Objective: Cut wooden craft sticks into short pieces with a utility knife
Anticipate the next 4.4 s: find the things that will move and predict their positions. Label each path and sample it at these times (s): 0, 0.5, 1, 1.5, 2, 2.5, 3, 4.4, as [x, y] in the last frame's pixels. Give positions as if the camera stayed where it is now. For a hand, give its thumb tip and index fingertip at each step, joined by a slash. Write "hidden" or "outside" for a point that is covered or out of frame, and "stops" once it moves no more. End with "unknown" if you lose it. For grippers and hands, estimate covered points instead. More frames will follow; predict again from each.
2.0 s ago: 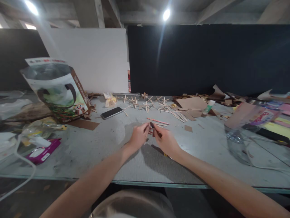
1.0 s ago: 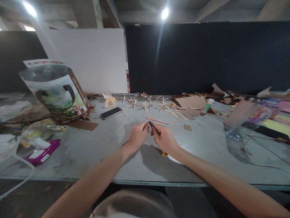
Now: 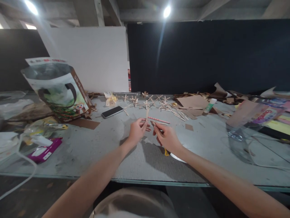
black and yellow utility knife: [159, 133] [158, 134] [158, 134] [159, 140] [159, 141] [160, 140] [157, 133] [158, 131]
right hand: [153, 126]/[154, 135] [153, 127]/[154, 134] [153, 127]/[154, 135] [150, 128]/[154, 135] [150, 127]/[153, 133] [151, 127]/[152, 131] [151, 128]/[150, 132] [153, 127]/[150, 130]

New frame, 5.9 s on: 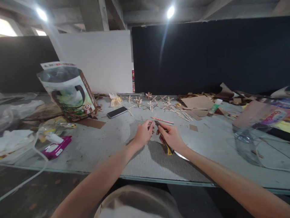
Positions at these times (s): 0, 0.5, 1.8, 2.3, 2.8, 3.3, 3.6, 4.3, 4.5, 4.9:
black and yellow utility knife: [164, 137] [164, 138] [162, 132] stops
right hand: [156, 126]/[157, 133] [156, 127]/[157, 134] [157, 129]/[154, 131] [158, 131]/[153, 127] [158, 129]/[154, 125] stops

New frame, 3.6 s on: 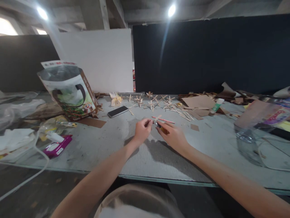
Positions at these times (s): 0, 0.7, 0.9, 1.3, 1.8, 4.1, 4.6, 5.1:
black and yellow utility knife: [162, 130] [165, 130] [165, 129] [164, 131] [164, 130] [171, 122] stops
right hand: [157, 128]/[155, 122] [158, 128]/[156, 122] [158, 127]/[156, 122] [157, 128]/[155, 123] [157, 128]/[154, 123] [164, 120]/[167, 125] stops

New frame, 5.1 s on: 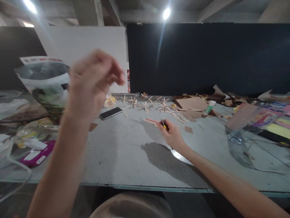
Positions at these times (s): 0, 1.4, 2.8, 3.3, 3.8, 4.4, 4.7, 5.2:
black and yellow utility knife: [164, 125] [152, 126] [149, 125] stops
wooden craft stick: [153, 122] [137, 117] stops
left hand: [117, 71]/[125, 78] [142, 116]/[138, 115] [142, 120]/[139, 115] stops
right hand: [157, 123]/[160, 128] [146, 116]/[143, 122] [146, 125]/[142, 120] unknown

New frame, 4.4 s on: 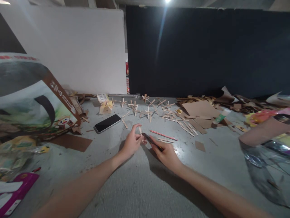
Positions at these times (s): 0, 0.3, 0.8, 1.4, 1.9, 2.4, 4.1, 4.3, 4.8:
right hand: [152, 145]/[147, 137] [150, 145]/[146, 137] [150, 144]/[147, 136] [149, 146]/[146, 138] [150, 144]/[147, 136] [151, 145]/[147, 137] [150, 144]/[146, 137] [151, 143]/[149, 135] [163, 133]/[160, 128]

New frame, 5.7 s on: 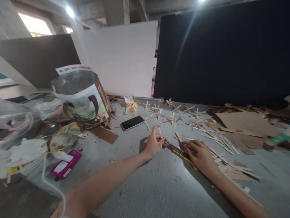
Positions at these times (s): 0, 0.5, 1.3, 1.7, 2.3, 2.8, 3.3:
wooden craft stick: [160, 133] [160, 131] [160, 131] [160, 131] [163, 142] hidden hidden
left hand: [167, 138]/[161, 127] [168, 137]/[161, 126] [168, 137]/[161, 126] [167, 137]/[161, 126] [163, 135]/[165, 132] [170, 139]/[175, 140] [173, 139]/[171, 146]
right hand: [184, 145]/[181, 144] [182, 145]/[179, 142] [184, 144]/[184, 144] [189, 140]/[188, 142] [200, 139]/[198, 140] [187, 145]/[185, 147] [186, 144]/[184, 146]

